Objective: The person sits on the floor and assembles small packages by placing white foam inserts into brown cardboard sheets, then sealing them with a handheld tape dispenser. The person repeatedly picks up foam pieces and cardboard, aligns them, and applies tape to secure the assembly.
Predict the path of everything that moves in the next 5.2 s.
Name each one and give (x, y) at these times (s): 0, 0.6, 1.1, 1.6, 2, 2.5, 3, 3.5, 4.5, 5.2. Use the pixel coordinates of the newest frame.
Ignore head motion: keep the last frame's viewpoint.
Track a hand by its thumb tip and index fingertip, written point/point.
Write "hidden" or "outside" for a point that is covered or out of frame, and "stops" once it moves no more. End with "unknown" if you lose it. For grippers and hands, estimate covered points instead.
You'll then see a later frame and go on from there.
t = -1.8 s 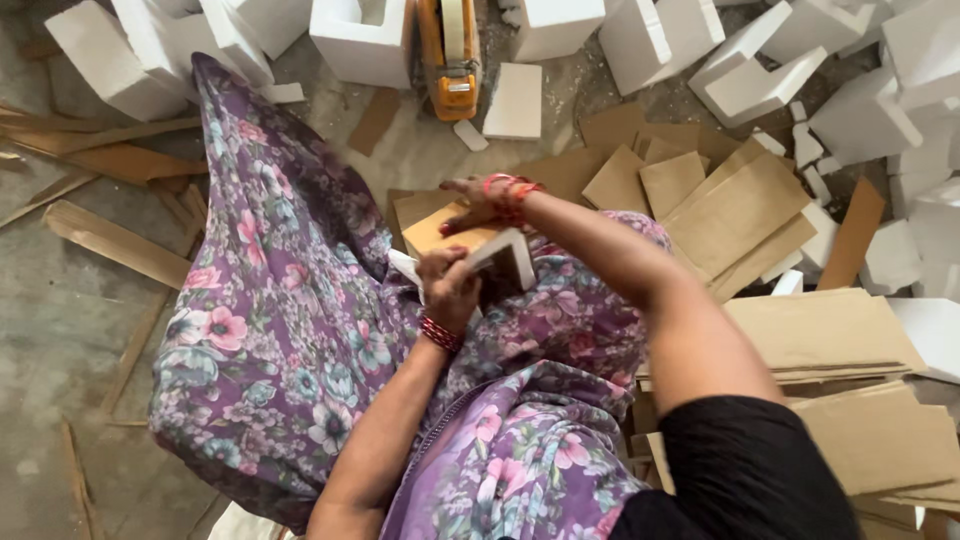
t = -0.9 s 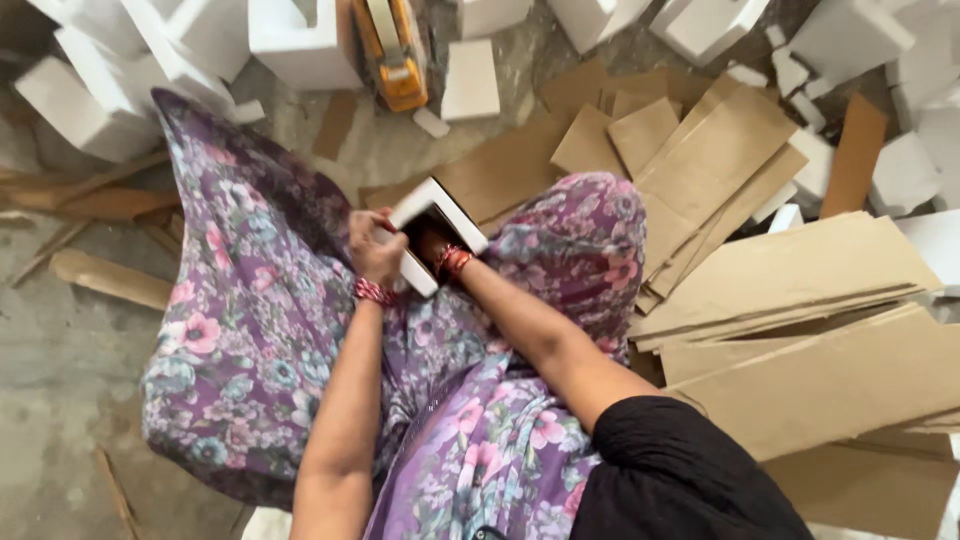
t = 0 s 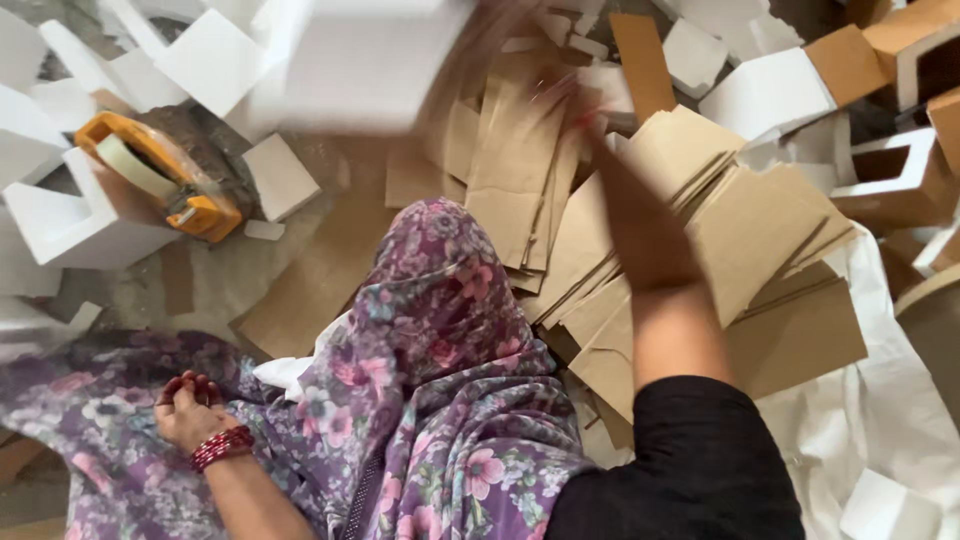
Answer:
white U-shaped foam insert: (431, 19) (431, 19) (453, 28) (469, 51) (583, 35) hidden hidden hidden hidden hidden
stack of brown cardboard sheets: (638, 202) (638, 202) (638, 202) (638, 202) (638, 202) (638, 202) (606, 207) (718, 109) (252, 247) (214, 236)
stack of brown cardboard sheets: (518, 165) (518, 165) (518, 165) (518, 165) (518, 165) (518, 165) (518, 165) (518, 165) (480, 146) (528, 83)
left hand: (184, 378)/(175, 378) (282, 326)/(231, 311) (287, 346)/(241, 338) (306, 326)/(254, 285) (320, 323)/(293, 266) (288, 306)/(250, 271) (326, 334)/(322, 312) (310, 319)/(305, 302) (191, 328)/(153, 320) (157, 284)/(99, 274)
right hand: (454, 140)/(446, 106) (489, 62)/(514, 35) (443, 23)/outside (454, 21)/outside (584, 11)/outside (659, 114)/(688, 81) (648, 162)/(687, 138) (719, 89)/(747, 85) (483, 143)/(528, 110) (517, 81)/(561, 75)

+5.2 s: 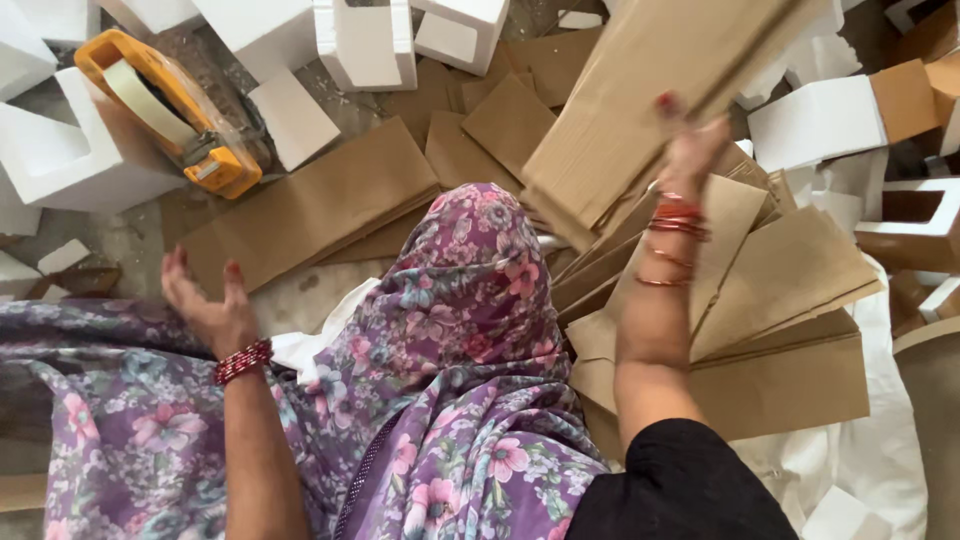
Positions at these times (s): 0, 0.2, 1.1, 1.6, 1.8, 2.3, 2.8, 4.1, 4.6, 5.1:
stack of brown cardboard sheets: (660, 98) (581, 112) (177, 318) (303, 225) (303, 225) (303, 225) (303, 225) hidden hidden hidden
stack of brown cardboard sheets: (682, 278) (682, 278) (682, 278) (682, 278) (661, 274) (625, 268) (649, 225) (296, 214) (296, 214) hidden
stack of brown cardboard sheets: (780, 282) (780, 282) (780, 282) (780, 282) (780, 282) (780, 282) (780, 282) (724, 285) (437, 212) (302, 238)
left hand: (236, 263)/(177, 245) (249, 281)/(180, 219) (190, 342)/(177, 343) (320, 270)/(326, 278) (310, 277)/(311, 273) (330, 295)/(327, 286) (338, 292)/(336, 283) (308, 268)/(312, 271) (426, 283)/(415, 235) (269, 285)/(265, 288)
right hand: (657, 97)/(701, 96) (610, 102)/(613, 92) (345, 227)/(338, 211) (461, 139)/(465, 91) (577, 146)/(621, 106) (614, 218)/(672, 168) (651, 191)/(684, 182) (773, 262)/(853, 260) (497, 229)/(500, 191) (607, 309)/(593, 272)

